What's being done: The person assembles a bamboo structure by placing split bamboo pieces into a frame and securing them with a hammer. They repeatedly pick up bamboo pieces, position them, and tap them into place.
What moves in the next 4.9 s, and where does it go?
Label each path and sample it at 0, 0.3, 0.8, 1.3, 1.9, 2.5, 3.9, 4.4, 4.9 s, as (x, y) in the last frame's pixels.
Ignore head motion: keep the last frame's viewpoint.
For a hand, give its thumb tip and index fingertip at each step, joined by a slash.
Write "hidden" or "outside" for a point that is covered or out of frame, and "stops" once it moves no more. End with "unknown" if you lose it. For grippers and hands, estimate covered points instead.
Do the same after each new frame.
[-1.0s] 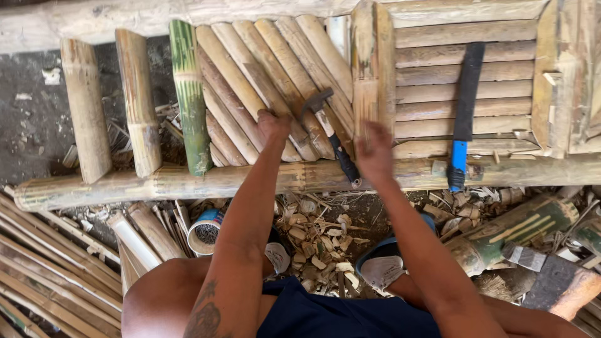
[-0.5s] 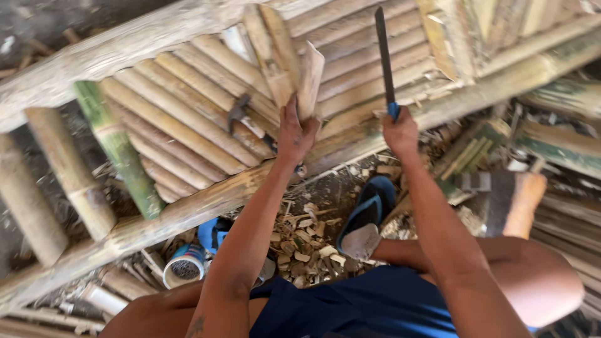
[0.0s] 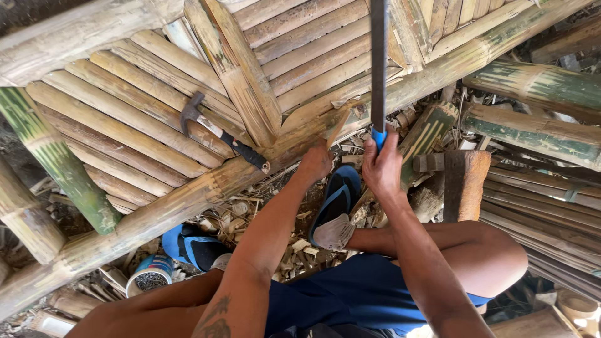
machete with blue handle: (378, 75) (334, 94) (338, 100) (336, 98) (336, 98) (218, 12) (213, 78) (213, 82) (215, 85)
short split bamboo slat: (336, 130) (333, 131) (335, 137) (334, 139) (320, 133) (180, 40) (202, 54) stops
left hand: (331, 153)/(322, 147) (328, 158)/(321, 145) (331, 156)/(323, 148) (328, 161)/(323, 150) (316, 147)/(307, 134) (176, 58)/(174, 55) (184, 55)/(187, 32) stops
right hand: (372, 141)/(383, 131) (350, 138)/(362, 129) (350, 142)/(361, 138) (350, 142)/(361, 133) (339, 143)/(349, 135) (225, 61)/(229, 53) (242, 132)/(244, 114) (241, 136)/(243, 117) (241, 138)/(249, 127)

